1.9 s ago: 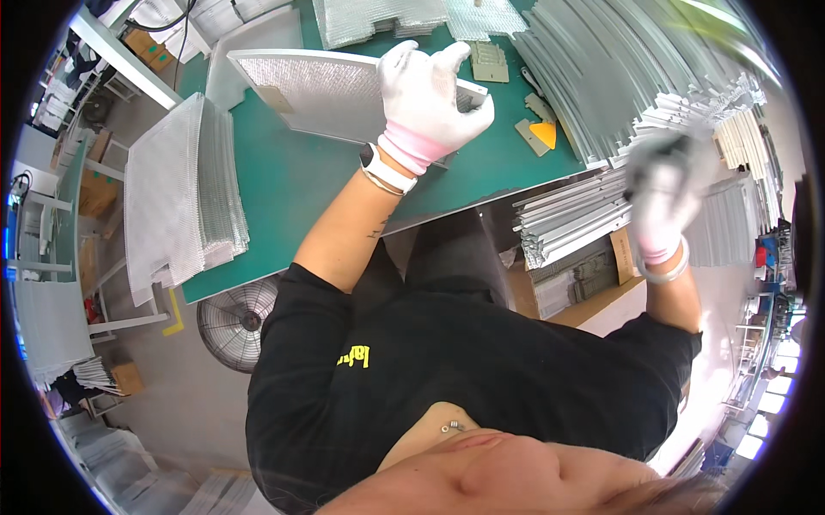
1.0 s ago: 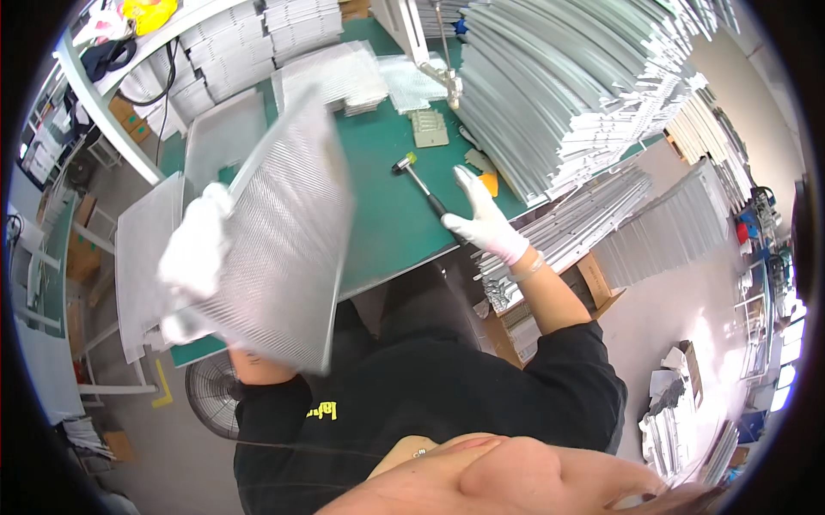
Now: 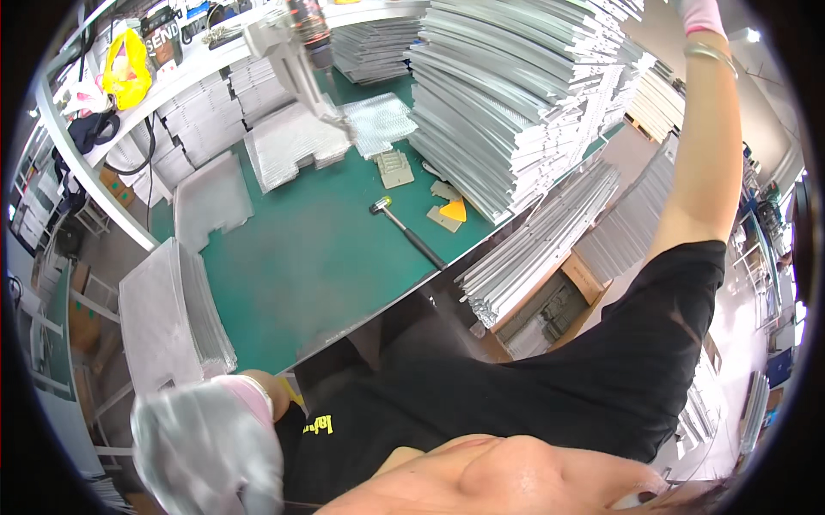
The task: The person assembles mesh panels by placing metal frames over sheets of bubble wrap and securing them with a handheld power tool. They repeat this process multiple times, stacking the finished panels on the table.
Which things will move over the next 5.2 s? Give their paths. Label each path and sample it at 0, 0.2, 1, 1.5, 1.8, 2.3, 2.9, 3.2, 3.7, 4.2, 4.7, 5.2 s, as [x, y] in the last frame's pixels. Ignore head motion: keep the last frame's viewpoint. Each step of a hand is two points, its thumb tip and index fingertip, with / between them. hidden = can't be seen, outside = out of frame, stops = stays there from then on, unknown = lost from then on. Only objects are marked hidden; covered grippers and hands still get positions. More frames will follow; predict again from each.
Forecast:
notched fine mesh sheet: [157, 315] [157, 315] [157, 315] [160, 330] [94, 319] [295, 311] [324, 300] stops
left hand: [206, 486]/[183, 480] outside [185, 364]/[153, 365] [192, 363]/[167, 372] [83, 366]/[86, 354] [364, 332]/[344, 329] [297, 305]/[273, 280] stops
right hand: outside outside [466, 228]/[459, 214] [400, 315]/[391, 307] [405, 317]/[394, 308] [346, 302]/[329, 279] [246, 213]/[251, 193] [236, 207]/[245, 185] [232, 220]/[246, 195] [234, 217]/[246, 191] [236, 216]/[247, 195] [234, 208]/[245, 186]

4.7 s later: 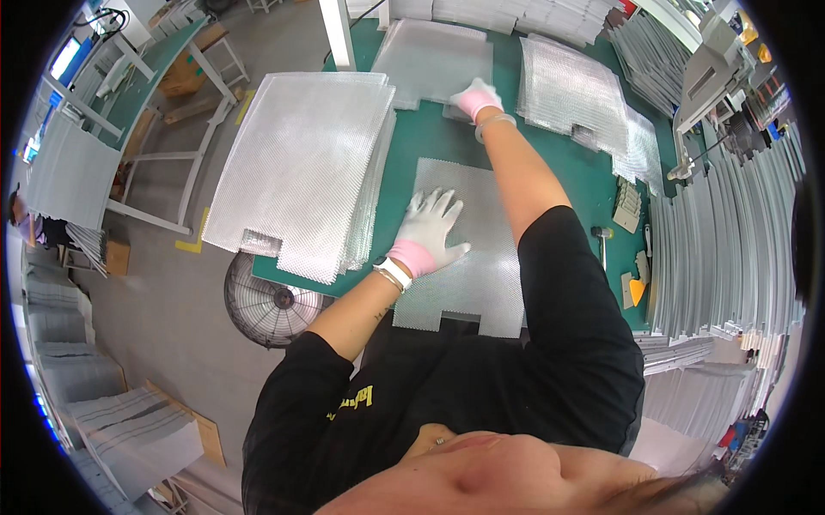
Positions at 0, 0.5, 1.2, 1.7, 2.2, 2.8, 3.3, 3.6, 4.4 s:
notched fine mesh sheet: [434, 62] [434, 62] [434, 62] [436, 61] [441, 24] [506, 212] [503, 229] [495, 224] [502, 232]
left hand: [464, 244]/[457, 200] [463, 244]/[455, 200] [463, 243]/[456, 199] [464, 242]/[456, 199] [462, 242]/[454, 199] [424, 239]/[434, 223] [464, 287]/[442, 239] [453, 268]/[417, 217] [423, 293]/[403, 252]
right hand: [449, 99]/[472, 87] [457, 92]/[480, 80] [460, 106]/[477, 89] [473, 59]/[489, 47] [503, 24]/[502, 13] [581, 268]/[594, 235] [563, 283]/[572, 258] [557, 269]/[565, 246] [575, 283]/[578, 247]

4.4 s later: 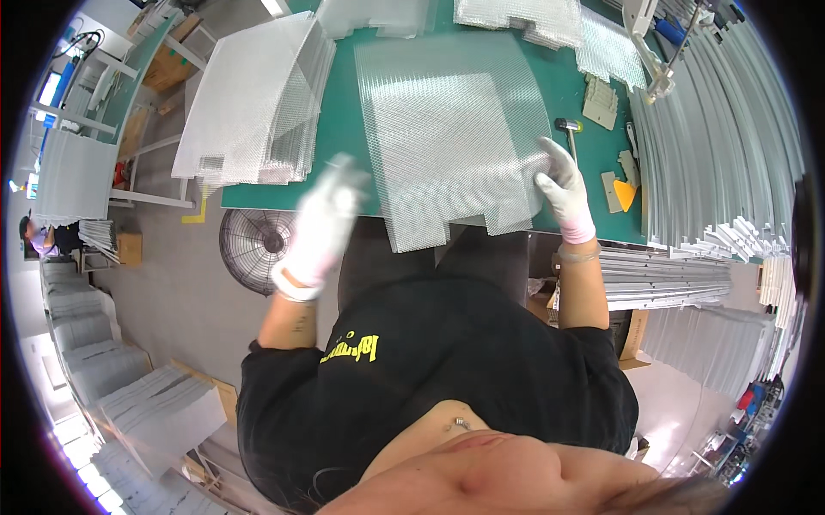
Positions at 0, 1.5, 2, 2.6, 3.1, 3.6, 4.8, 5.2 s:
notched fine mesh sheet: [449, 131] [444, 159] [454, 143] [454, 143] [454, 143] hidden hidden hidden
notched corrugated mesh sheet: [518, 13] [518, 13] [518, 13] outside [446, 129] [453, 139] [437, 142] [437, 142]
notched fine mesh sheet: [258, 100] [258, 100] [258, 100] [258, 100] [258, 100] [258, 100] [311, 99] [447, 127]
left hand: [349, 186]/[335, 154] [408, 212]/[394, 171] [405, 184]/[403, 146] [408, 176]/[406, 138] [410, 173]/[375, 133] [413, 169]/[382, 131] [304, 163]/[313, 129] [403, 172]/[364, 127]
right hand: [533, 175]/[537, 140] [511, 179]/[514, 157] [542, 24]/[561, 22] outside [514, 192]/[527, 159] [499, 194]/[516, 168] [412, 100]/[394, 77] [520, 206]/[532, 182]

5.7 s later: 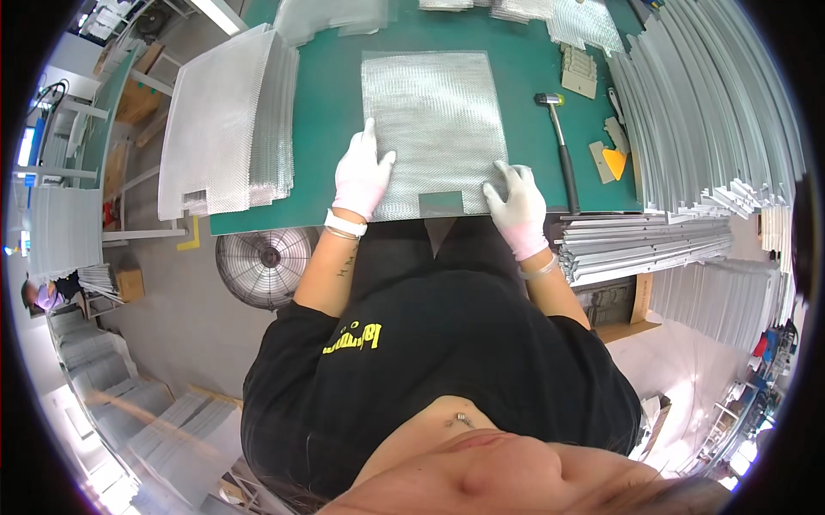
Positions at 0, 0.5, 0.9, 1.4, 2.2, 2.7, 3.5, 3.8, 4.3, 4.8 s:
notched shiny mesh sheet: [584, 23] [584, 23] [584, 23] outside [418, 40] [438, 121] [433, 133] [434, 145] [437, 147] [440, 141]
gray plastic latch plate: [601, 162] [601, 162] [601, 162] [601, 162] [601, 162] [601, 162] [601, 162] [601, 162] [593, 138] [423, 272]
left hand: [393, 155]/[369, 118] [388, 157]/[375, 119] [390, 161]/[385, 127] [391, 168]/[384, 133] [409, 124]/[397, 96] [406, 183]/[375, 137] [400, 181]/[390, 137] [403, 193]/[387, 147] [366, 227]/[372, 240] [391, 218]/[396, 226]
right hand: [490, 186]/[500, 162] [495, 190]/[499, 166] [557, 33]/[569, 40] outside/[591, 4] [448, 175]/[482, 119] [501, 177]/[527, 130] [569, 147]/[582, 131] [590, 155]/[604, 133] [596, 135]/[602, 127] [422, 251]/[433, 220]

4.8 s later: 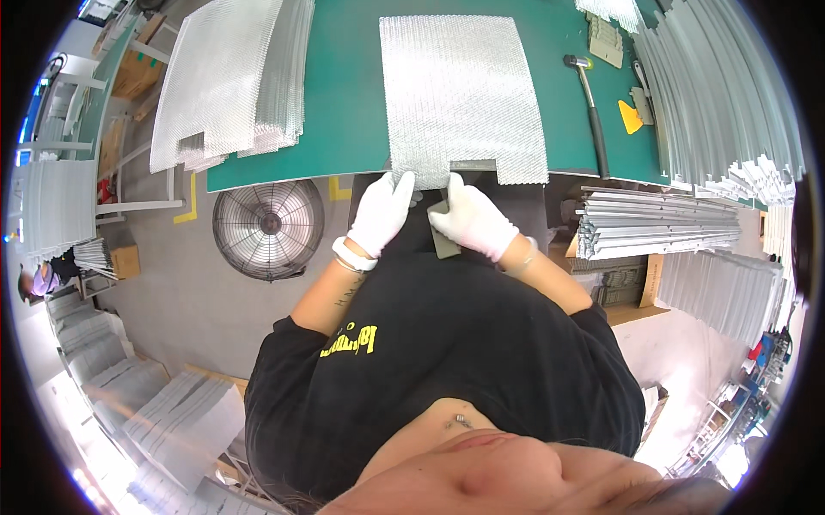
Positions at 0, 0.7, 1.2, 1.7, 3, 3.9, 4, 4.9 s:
notched shiny mesh sheet: [462, 97] [458, 97] [458, 98] [453, 99] [474, 121] [468, 130] [472, 120] [480, 74]
gray plastic latch plate: [443, 232] [474, 196] [472, 194] [464, 201] [510, 215] [505, 208] [499, 193] [473, 134]
left hand: [408, 173]/[412, 184] [435, 179]/[445, 180] [435, 181]/[444, 181] [453, 189]/[460, 197] [504, 182]/[521, 141] [498, 187]/[516, 158] [489, 169]/[512, 143] [468, 173]/[490, 158]
right hand: [441, 211]/[453, 179] [487, 195]/[470, 188] [478, 191]/[470, 189] [498, 178]/[489, 183] [522, 201]/[507, 194] [513, 184]/[504, 181] [489, 199]/[480, 197] [494, 244]/[491, 231]

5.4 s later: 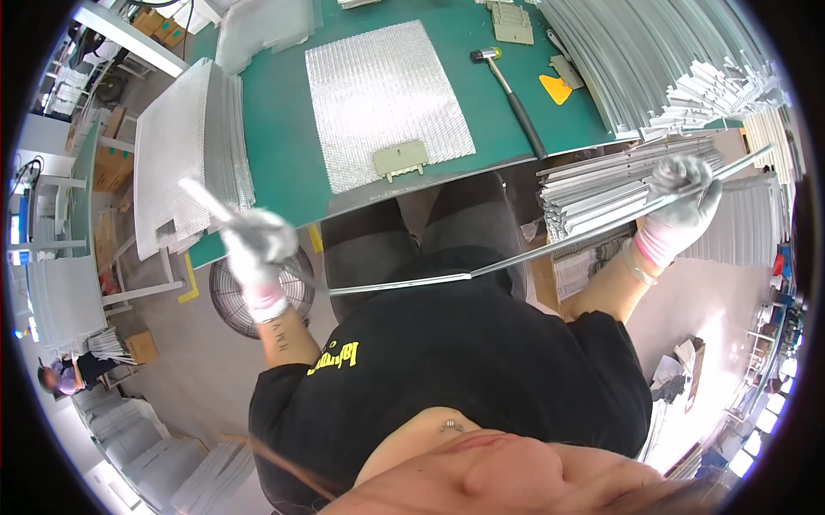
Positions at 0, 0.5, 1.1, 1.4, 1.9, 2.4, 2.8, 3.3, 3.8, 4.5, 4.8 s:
notched shiny mesh sheet: [387, 103] [387, 103] [389, 78] [388, 77] [391, 77] [389, 78] [391, 73] [392, 83] [386, 84] outside outside
gray plastic latch plate: [401, 158] [401, 158] [390, 128] [389, 126] [391, 125] [389, 126] [390, 121] [405, 130] [409, 133] [344, 138] [343, 41]
bendable metal frame strip: [458, 277] [491, 283] [493, 263] [496, 268] [496, 267] [495, 267] [492, 268] [514, 284] [498, 292] [437, 247] [424, 194]
left hand: [222, 230]/[278, 225] [395, 217]/[390, 196] [453, 121]/[453, 116] [456, 113]/[456, 106] [460, 113]/[453, 103] [458, 113]/[452, 103] [458, 111]/[455, 104] [447, 152]/[459, 142] [330, 154]/[319, 130] [218, 192]/[200, 162] [238, 87]/[219, 65]
right hand: [715, 181]/[697, 172] [475, 102]/[464, 108] [486, 183]/[483, 153] [488, 191]/[486, 159] [488, 186]/[484, 156] [484, 193]/[484, 158] [480, 201]/[483, 164] [461, 105]/[462, 106] [477, 115]/[476, 109] [481, 75]/[475, 51] [473, 13]/[489, 19]

